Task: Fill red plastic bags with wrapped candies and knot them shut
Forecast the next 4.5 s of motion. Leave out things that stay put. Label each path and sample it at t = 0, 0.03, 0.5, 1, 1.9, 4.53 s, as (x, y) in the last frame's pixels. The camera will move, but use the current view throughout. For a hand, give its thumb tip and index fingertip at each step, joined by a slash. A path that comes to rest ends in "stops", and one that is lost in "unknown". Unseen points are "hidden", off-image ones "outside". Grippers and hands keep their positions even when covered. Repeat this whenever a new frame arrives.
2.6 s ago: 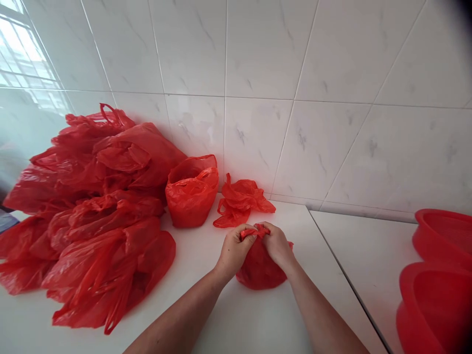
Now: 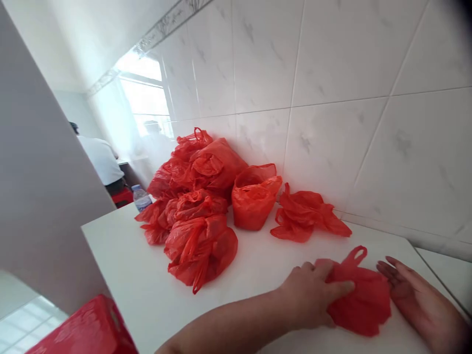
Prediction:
red plastic bag: (358, 295) (354, 294) (237, 199) (219, 191) (191, 179) (191, 179)
red plastic bag: (313, 210) (313, 210) (313, 210) (313, 210) (316, 212) (348, 308)
red plastic bag: (291, 228) (291, 228) (291, 228) (291, 228) (281, 215) (296, 220)
left hand: (346, 330)/(351, 280) (342, 325)/(350, 285) (209, 216)/(222, 200) unknown

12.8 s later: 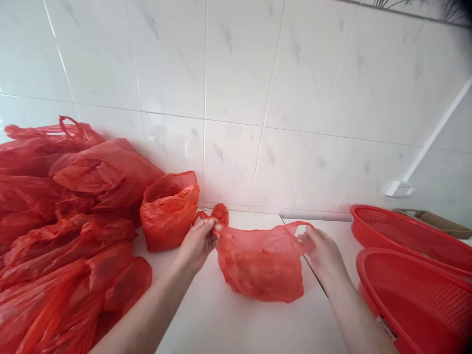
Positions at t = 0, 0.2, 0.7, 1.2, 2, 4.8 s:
red plastic bag: (260, 264) (259, 248) (246, 257) (248, 260) (240, 251) outside
left hand: (217, 222)/(217, 225) (212, 197)/(211, 191) (214, 198)/(213, 205) (246, 220)/(247, 205) (234, 211)/(230, 215) outside
right hand: (307, 226)/(308, 237) (325, 204)/(325, 212) (299, 201)/(285, 210) (244, 205)/(248, 224) (245, 213)/(235, 213) unknown

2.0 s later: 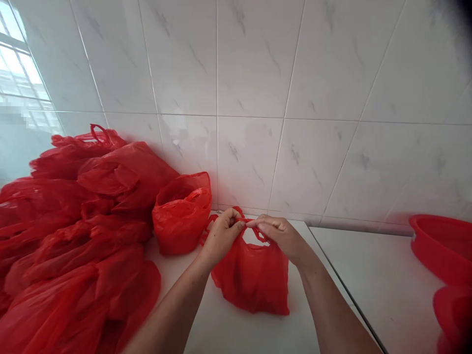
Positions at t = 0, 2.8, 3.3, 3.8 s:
red plastic bag: (252, 272) outside outside outside
red plastic bag: (209, 229) (209, 229) (209, 229) (219, 238)
left hand: (246, 221)/(241, 224) outside (39, 349)/(7, 321) outside

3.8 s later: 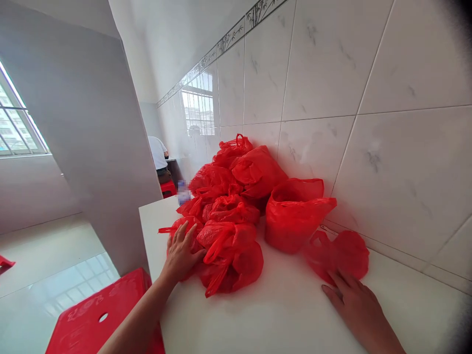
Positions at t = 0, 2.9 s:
red plastic bag: (184, 246) (174, 235)
red plastic bag: (339, 256) (353, 261)
left hand: (200, 247)/(196, 226) (199, 175)/(185, 169)
right hand: (326, 284)/(328, 271) (351, 288)/(354, 284)

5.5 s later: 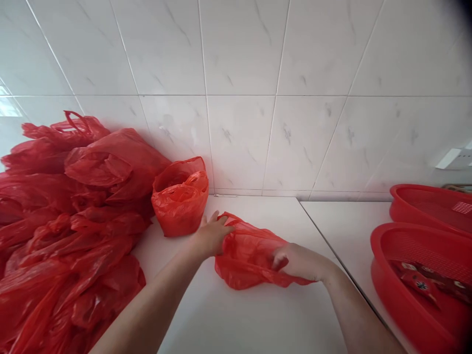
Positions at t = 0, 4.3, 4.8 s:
red plastic bag: (251, 256) (264, 250) (268, 252)
left hand: (228, 253)/(241, 240) (231, 253)/(229, 233) (231, 254)/(229, 233)

